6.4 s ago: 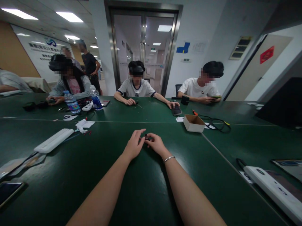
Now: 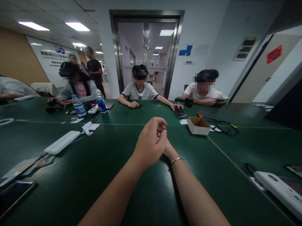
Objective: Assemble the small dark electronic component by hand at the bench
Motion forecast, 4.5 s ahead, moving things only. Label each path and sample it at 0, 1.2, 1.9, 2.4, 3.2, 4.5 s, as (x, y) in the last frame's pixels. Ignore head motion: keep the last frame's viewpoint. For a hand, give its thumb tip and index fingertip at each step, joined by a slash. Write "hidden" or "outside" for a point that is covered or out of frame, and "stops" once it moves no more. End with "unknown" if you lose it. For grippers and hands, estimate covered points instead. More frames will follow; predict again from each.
left hand: (164, 132)/(167, 126) (147, 137)/(147, 138) (146, 135)/(147, 138) (148, 137)/(148, 140) (146, 135)/(146, 137) (145, 136)/(145, 134)

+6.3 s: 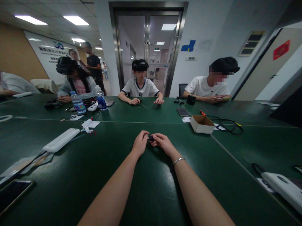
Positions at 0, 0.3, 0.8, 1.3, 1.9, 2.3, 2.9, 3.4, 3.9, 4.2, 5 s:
right hand: (152, 136)/(151, 136) (152, 136)/(151, 136) (151, 136)/(151, 136) (151, 136)/(151, 136) (152, 136)/(151, 136) (152, 136)/(151, 136) (153, 134)/(152, 136) (155, 133)/(152, 135) (154, 138)/(154, 133) (153, 138)/(153, 133) (153, 138)/(154, 130)

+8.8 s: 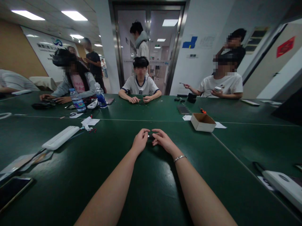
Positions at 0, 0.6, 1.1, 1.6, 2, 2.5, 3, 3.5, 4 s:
left hand: (147, 133)/(149, 132) (146, 132)/(149, 132) (146, 132)/(149, 132) (146, 132)/(149, 132) (146, 131)/(149, 132) (146, 131)/(149, 131) (146, 131)/(149, 131) (149, 133)/(148, 136) (154, 137)/(151, 138)
right hand: (152, 135)/(152, 131) (151, 136)/(151, 132) (153, 133)/(151, 133) (151, 137)/(151, 133) (152, 134)/(151, 133) (153, 134)/(152, 132) (152, 135)/(151, 132) (149, 143)/(151, 138) (150, 141)/(151, 141)

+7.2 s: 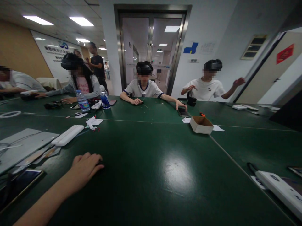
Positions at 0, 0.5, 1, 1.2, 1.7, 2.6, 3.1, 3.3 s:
left hand: (100, 166)/(101, 165) (151, 137)/(149, 138) (155, 139)/(153, 139) (151, 134)/(150, 135) (148, 132)/(150, 135) (143, 131)/(145, 132) (145, 131)/(147, 131) (144, 133)/(146, 129)

